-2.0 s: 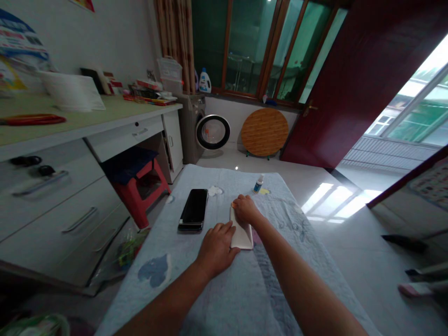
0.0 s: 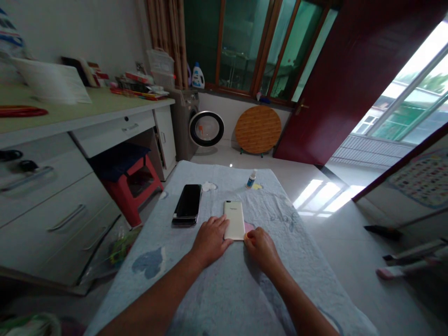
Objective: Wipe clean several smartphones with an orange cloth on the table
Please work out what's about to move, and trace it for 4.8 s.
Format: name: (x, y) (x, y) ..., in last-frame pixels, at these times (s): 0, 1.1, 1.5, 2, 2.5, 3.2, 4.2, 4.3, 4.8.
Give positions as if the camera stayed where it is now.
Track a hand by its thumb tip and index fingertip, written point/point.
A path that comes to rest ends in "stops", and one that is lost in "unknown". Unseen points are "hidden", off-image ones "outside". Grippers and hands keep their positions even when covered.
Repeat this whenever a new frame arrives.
orange cloth: (245, 237) (227, 199) (221, 203) (228, 205) (235, 207) (227, 198) (239, 199) (237, 199) (225, 199)
left hand: (231, 240)/(230, 222) (231, 241)/(231, 221) (229, 240)/(227, 216) (225, 239)/(223, 207) (231, 240)/(229, 219) (231, 240)/(229, 222) stops
right hand: (248, 237)/(246, 240) (228, 198)/(227, 200) (223, 203)/(222, 206) (222, 236)/(222, 239) (235, 208)/(233, 211) (227, 203)/(226, 204) (239, 204)/(237, 205) (237, 205)/(235, 205) (226, 205)/(223, 203)

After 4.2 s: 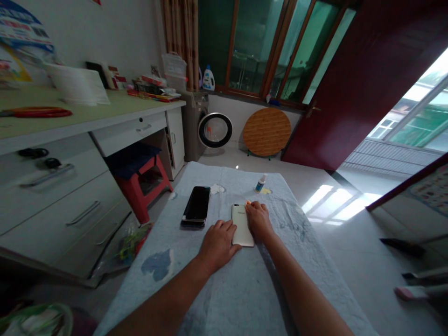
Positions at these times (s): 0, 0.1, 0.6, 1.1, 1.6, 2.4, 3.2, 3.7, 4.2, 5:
orange cloth: (248, 203) (245, 203) (234, 203) (244, 213) (246, 214) (231, 213) (229, 210) (232, 203) (250, 205) (253, 244)
left hand: (240, 247)/(238, 230) (240, 247)/(238, 229) (240, 246)/(238, 228) (240, 246)/(238, 229) (240, 247)/(239, 228) (238, 244)/(235, 216) (240, 246)/(242, 228) (240, 246)/(239, 227) (240, 246)/(239, 226) (236, 234)/(239, 227)
right hand: (248, 209)/(245, 210) (246, 209)/(243, 210) (235, 209)/(232, 207) (244, 216)/(240, 216) (246, 219)/(242, 218) (230, 219)/(227, 218) (231, 216)/(228, 215) (233, 203)/(232, 206) (252, 206)/(251, 210) (259, 248)/(253, 250)

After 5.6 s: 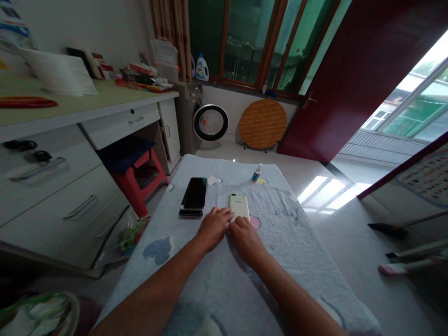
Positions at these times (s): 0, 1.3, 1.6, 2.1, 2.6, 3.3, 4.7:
orange cloth: hidden (230, 216) (233, 205) (228, 202) (228, 220) (228, 194) (251, 219)
left hand: (229, 222)/(237, 216) (233, 227)/(232, 206) (232, 229)/(229, 202) (233, 229)/(229, 200) (230, 228)/(228, 201) (234, 230)/(237, 213) (235, 229)/(237, 214)
right hand: (230, 231)/(227, 232) (233, 225)/(228, 223) (234, 211)/(230, 211) (227, 207)/(225, 208) (231, 228)/(225, 229) (228, 197)/(227, 198) (252, 223)/(249, 227)

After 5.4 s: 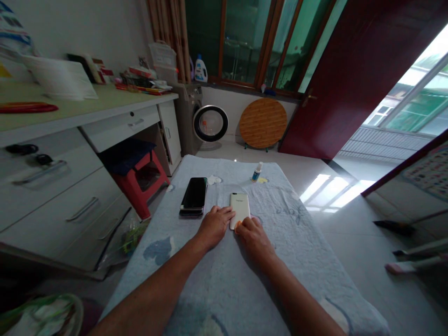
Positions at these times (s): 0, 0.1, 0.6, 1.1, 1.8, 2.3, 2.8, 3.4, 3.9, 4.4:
orange cloth: (238, 226) (229, 225) (239, 195) (233, 214) (243, 195) (257, 210) (262, 210) (272, 214) stops
left hand: (230, 220)/(238, 213) (231, 220)/(238, 214) (236, 229)/(237, 213) (233, 227)/(231, 206) (236, 232)/(237, 210) (237, 229)/(236, 211) (237, 230)/(231, 213) (233, 223)/(231, 215) (230, 223)/(232, 205) unknown
right hand: (237, 231)/(235, 233) (230, 233)/(229, 233) (238, 199)/(236, 199) (235, 225)/(228, 216) (243, 199)/(240, 200) (258, 218)/(253, 218) (259, 215)/(261, 220) (236, 227)/(240, 212) (235, 225)/(239, 218) (233, 225)/(239, 212)

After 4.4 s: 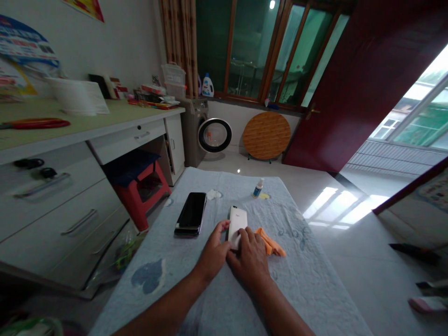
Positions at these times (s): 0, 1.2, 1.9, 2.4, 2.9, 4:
white and gold smartphone: (237, 227) (242, 224) (250, 223) (285, 221) stops
right hand: (231, 248)/(238, 234) (242, 239)/(249, 225) (252, 238)/(259, 222) (284, 230)/(294, 223) (285, 232)/(294, 223) (286, 227)/(292, 221)

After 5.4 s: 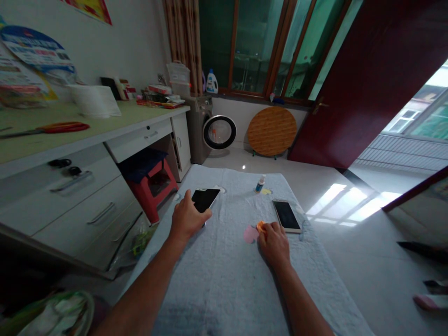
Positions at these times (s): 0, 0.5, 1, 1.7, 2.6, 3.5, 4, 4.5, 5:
orange cloth: (261, 227) (263, 226) (257, 222) (231, 207) (235, 220) (225, 200) (226, 199) (237, 200) (238, 222)
black smartphone: (203, 201) (234, 218) (237, 221) stops
left hand: (208, 208)/(193, 190) (235, 230)/(226, 204) (242, 240)/(232, 217) (236, 236)/(233, 221) (236, 238)/(234, 217) stops
right hand: (263, 231)/(262, 229) (266, 230)/(263, 224) (264, 228)/(260, 224) (243, 214)/(238, 214) (247, 231)/(241, 230) (232, 204)/(231, 206) (234, 202)/(235, 203) (245, 203)/(246, 206) (250, 227)/(247, 227)

